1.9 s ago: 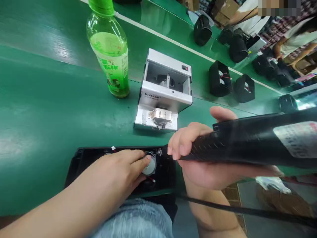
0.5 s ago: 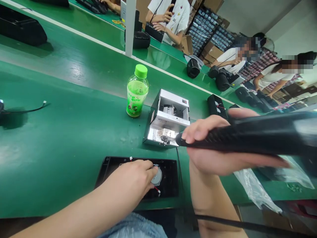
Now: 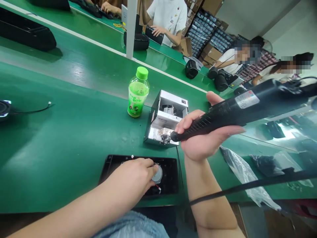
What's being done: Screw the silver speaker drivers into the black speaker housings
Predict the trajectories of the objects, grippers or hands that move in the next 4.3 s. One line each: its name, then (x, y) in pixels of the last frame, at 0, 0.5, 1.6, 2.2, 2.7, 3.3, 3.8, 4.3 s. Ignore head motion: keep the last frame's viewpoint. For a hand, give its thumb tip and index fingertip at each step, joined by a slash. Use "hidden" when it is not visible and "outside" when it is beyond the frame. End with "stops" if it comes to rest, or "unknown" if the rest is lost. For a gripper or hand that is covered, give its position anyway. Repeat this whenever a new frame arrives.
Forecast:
black electric screwdriver: (235, 111) (225, 100) (230, 184) (225, 189) (233, 222) (233, 120) (220, 136) (185, 159)
left hand: (151, 181)/(155, 174) (151, 180)/(155, 175) (154, 180)/(157, 173) (154, 179)/(158, 172) (152, 183)/(158, 173) (158, 199)/(160, 189) (153, 203)/(160, 190) (153, 204)/(160, 190)
right hand: (255, 125)/(205, 96) (233, 116)/(197, 91) (282, 202)/(222, 157) (264, 205)/(214, 161) (214, 219)/(203, 189) (279, 135)/(214, 109) (266, 129)/(210, 106) (225, 168)/(172, 133)

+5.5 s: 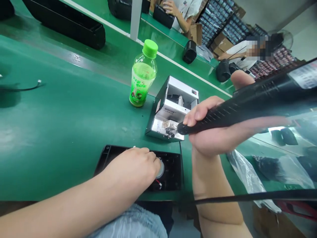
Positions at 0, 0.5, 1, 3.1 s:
black electric screwdriver: hidden (270, 148) (208, 158) (214, 160)
left hand: (139, 171)/(151, 172) (168, 101)/(166, 110) unknown

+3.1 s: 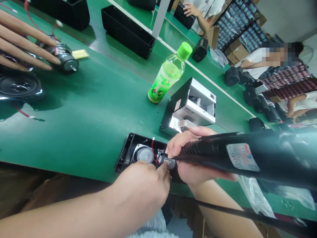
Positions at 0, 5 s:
black electric screwdriver: (245, 155) (236, 195)
black speaker housing with two silver drivers: (153, 159) (161, 158)
left hand: (155, 181)/(165, 174) (151, 161)/(153, 156)
right hand: (233, 174)/(186, 129) (227, 192)/(231, 169)

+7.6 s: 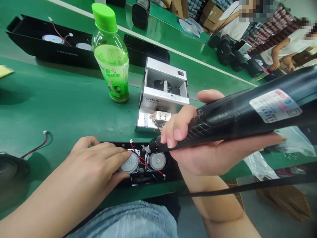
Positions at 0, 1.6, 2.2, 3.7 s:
left hand: (128, 165)/(131, 159) (133, 165)/(135, 153) (129, 172)/(129, 161) (127, 168)/(131, 159)

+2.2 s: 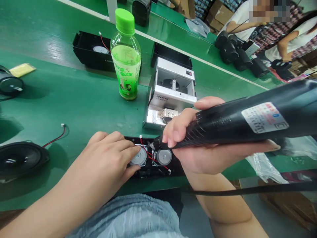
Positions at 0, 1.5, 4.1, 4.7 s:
black electric screwdriver: (238, 122) (307, 128) hidden (213, 176)
left hand: (137, 165)/(137, 155) (135, 161)/(138, 153) (139, 168)/(145, 156) (136, 163)/(139, 159)

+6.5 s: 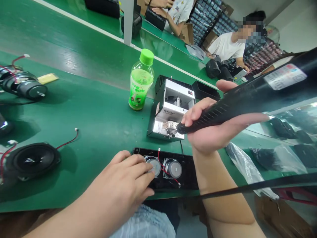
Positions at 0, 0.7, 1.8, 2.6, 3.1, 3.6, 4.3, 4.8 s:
black electric screwdriver: (250, 98) hidden (187, 131) (254, 136) (238, 95) (224, 203) (171, 200) (169, 197)
black speaker housing with two silver drivers: (163, 169) (161, 171) (156, 169) (162, 171) (161, 169) (157, 172) (152, 171) (151, 172)
left hand: (158, 183)/(156, 178) (148, 185)/(151, 186) (146, 191)/(152, 182) (139, 185)/(145, 165) (140, 183)/(136, 145) (146, 189)/(138, 146) (149, 193)/(140, 146) (149, 193)/(141, 147)

